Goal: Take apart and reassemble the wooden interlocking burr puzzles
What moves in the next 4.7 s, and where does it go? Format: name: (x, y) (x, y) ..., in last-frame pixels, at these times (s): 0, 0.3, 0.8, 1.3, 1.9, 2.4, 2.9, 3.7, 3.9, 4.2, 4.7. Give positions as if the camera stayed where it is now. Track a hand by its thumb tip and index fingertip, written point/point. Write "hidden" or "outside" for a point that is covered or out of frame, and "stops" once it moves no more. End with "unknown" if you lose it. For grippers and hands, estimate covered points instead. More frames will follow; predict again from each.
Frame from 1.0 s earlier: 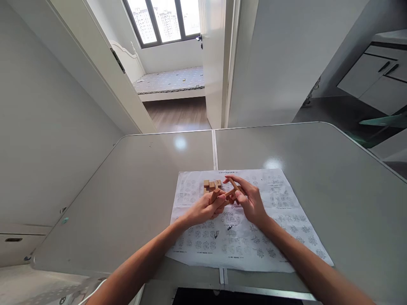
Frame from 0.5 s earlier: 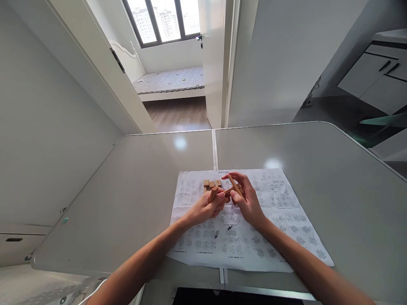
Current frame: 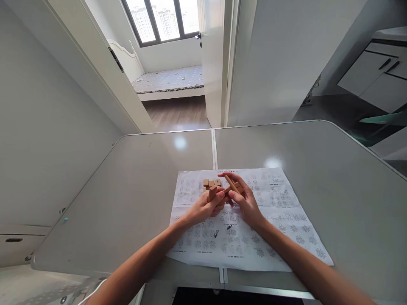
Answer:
slotted wooden puzzle plate: (233, 186) (232, 184) (231, 183) (230, 183) (231, 183) (231, 182) (229, 182) (234, 187) (235, 188) (239, 188) (244, 188)
right hand: (229, 193)/(223, 176) (228, 192)/(222, 175) (228, 190)/(221, 172) (230, 189)/(221, 174) (230, 190)/(222, 175) (231, 188)/(222, 175) (233, 181)/(223, 174) (234, 179)/(222, 182) (237, 179)/(224, 186) (236, 182)/(229, 185) (240, 179)/(233, 184)

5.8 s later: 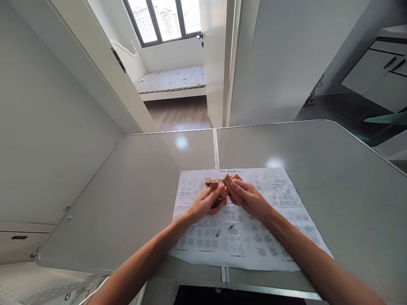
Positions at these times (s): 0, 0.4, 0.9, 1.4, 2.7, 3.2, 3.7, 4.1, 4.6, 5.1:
slotted wooden puzzle plate: (214, 188) (218, 191) (221, 194) (227, 195) (221, 185) stops
slotted wooden puzzle plate: (230, 186) (240, 180) (236, 179) (229, 180) (221, 175) (227, 176) stops
slotted wooden puzzle plate: (237, 180) (240, 194) (241, 197) (238, 201) (233, 199) (239, 194) hidden hidden hidden hidden
left hand: (223, 185)/(228, 196) (218, 183)/(226, 192) (221, 188)/(224, 194) (226, 193)/(232, 196) (221, 185)/(223, 190) (221, 185)/(222, 190) (222, 185)/(221, 191) (224, 188)/(224, 196) (225, 189)/(225, 196) (223, 188)/(225, 192)
right hand: (231, 183)/(228, 195) (240, 173)/(236, 184) (235, 177)/(235, 184) (231, 179)/(224, 184) (232, 184)/(225, 171) (240, 177)/(237, 165) (236, 178)/(231, 178) (237, 182)/(227, 172) (235, 181)/(229, 175) (235, 181)/(232, 179)

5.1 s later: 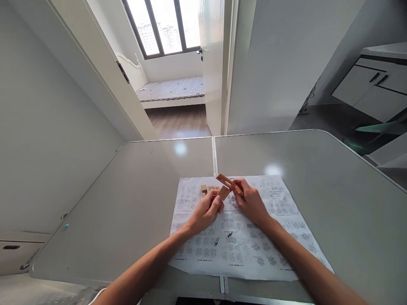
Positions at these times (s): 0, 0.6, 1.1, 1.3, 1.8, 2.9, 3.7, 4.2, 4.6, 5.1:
slotted wooden puzzle plate: (223, 194) (220, 192) (218, 192) (217, 192) (217, 192) (219, 190) (218, 189) (218, 189) (216, 187) (213, 185)
slotted wooden puzzle plate: (227, 183) (223, 184) (222, 184) (222, 184) (221, 186) (221, 187) (218, 190) (218, 191) (216, 189) (213, 186)
left hand: (222, 195)/(225, 200) (220, 194)/(222, 197) (217, 192)/(220, 194) (218, 193)/(221, 194) (218, 192)/(222, 195) (218, 192)/(220, 200) (217, 190)/(219, 200) (217, 190)/(218, 201) (214, 189)/(219, 198) (213, 187)/(217, 196)
right hand: (234, 188)/(231, 186) (230, 191)/(224, 185) (229, 192)/(223, 185) (229, 193)/(223, 187) (228, 196)/(227, 196) (228, 197)/(229, 199) (224, 200)/(225, 202) (224, 200)/(225, 202) (225, 197)/(227, 195) (244, 176)/(245, 194)

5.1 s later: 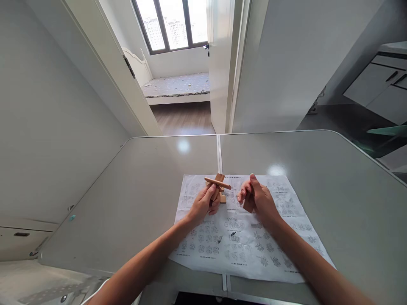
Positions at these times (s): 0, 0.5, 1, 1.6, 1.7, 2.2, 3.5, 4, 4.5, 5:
slotted wooden puzzle plate: (218, 182) (219, 182) (219, 182) (219, 182) (219, 182) (219, 182) (221, 183) (222, 194) (219, 194) (219, 195)
slotted wooden puzzle plate: (249, 203) (249, 203) (245, 194) (240, 190) (241, 186) (254, 189) (238, 189) (230, 191) (227, 189) (224, 187)
left hand: (218, 184)/(221, 194) (218, 184)/(220, 193) (218, 185)/(220, 193) (218, 185)/(219, 193) (217, 185)/(219, 193) (218, 185)/(220, 193) (219, 187)/(222, 196) (222, 192)/(221, 204) (220, 193)/(213, 204) (219, 191)/(218, 201)
right hand: (251, 174)/(250, 193) (245, 177)/(248, 188) (251, 175)/(238, 183) (244, 181)/(239, 185) (248, 181)/(245, 186) (257, 171)/(252, 185) (238, 187)/(232, 193) (233, 194)/(223, 193) (235, 194)/(223, 187) (232, 191)/(230, 193)

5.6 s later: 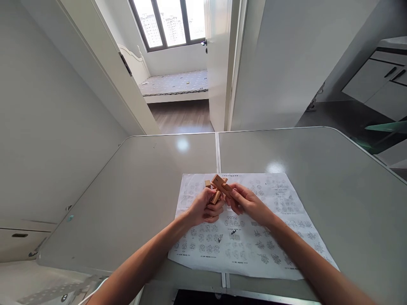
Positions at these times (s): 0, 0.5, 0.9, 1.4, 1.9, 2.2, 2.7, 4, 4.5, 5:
slotted wooden puzzle plate: (217, 196) (218, 193) (219, 192) (221, 194) (222, 192) (225, 188) (237, 174) (260, 170) stops
slotted wooden puzzle plate: (216, 188) (222, 186) (223, 188) (225, 189) (228, 185) (228, 186) (239, 172) (258, 169) stops
slotted wooden puzzle plate: (223, 186) (224, 183) (223, 185) (223, 185) (222, 183) (221, 184) (235, 175) (258, 172) stops
left hand: (219, 192)/(213, 205) (219, 188)/(220, 201) (219, 189)/(216, 200) (221, 190)/(220, 204) (220, 194)/(222, 205) (220, 192)/(222, 207) (217, 183)/(218, 202) (222, 190)/(216, 203) stops
right hand: (229, 189)/(225, 196) (232, 187)/(226, 192) (231, 189)/(224, 195) (229, 189)/(225, 196) (231, 188)/(225, 193) (231, 190)/(225, 196) (240, 179)/(239, 189) (257, 170)/(259, 174) (258, 169)/(258, 173) (257, 170)/(255, 173)

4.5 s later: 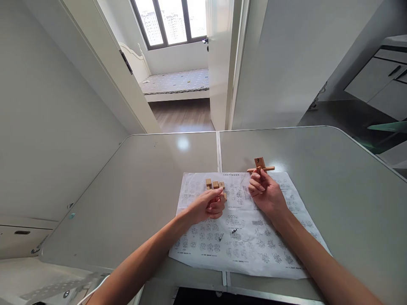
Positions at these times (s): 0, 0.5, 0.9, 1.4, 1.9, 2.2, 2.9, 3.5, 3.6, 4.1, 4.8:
bunch of notched wooden blocks: (215, 186) (215, 186) (215, 186) (215, 186) (215, 186) (222, 191) (223, 195) (224, 197) (224, 196) (225, 198) (222, 196)
left hand: (224, 189)/(216, 202) (225, 190)/(216, 203) (227, 194)/(220, 206) (228, 201)/(221, 208) (224, 195)/(223, 186) (228, 200)/(226, 182) (229, 202)/(230, 184) (231, 204)/(232, 188) (232, 205)/(232, 188) (233, 206)/(233, 190) (224, 208)/(224, 186)
right hand: (259, 168)/(259, 172) (258, 168)/(256, 172) (247, 173)/(250, 179) (239, 178)/(241, 183) (235, 181)/(238, 186) (235, 181)/(237, 186) (234, 182)/(235, 188) (230, 186)/(232, 191) (229, 186)/(231, 192) (227, 190)/(228, 195) (222, 206)/(219, 184)

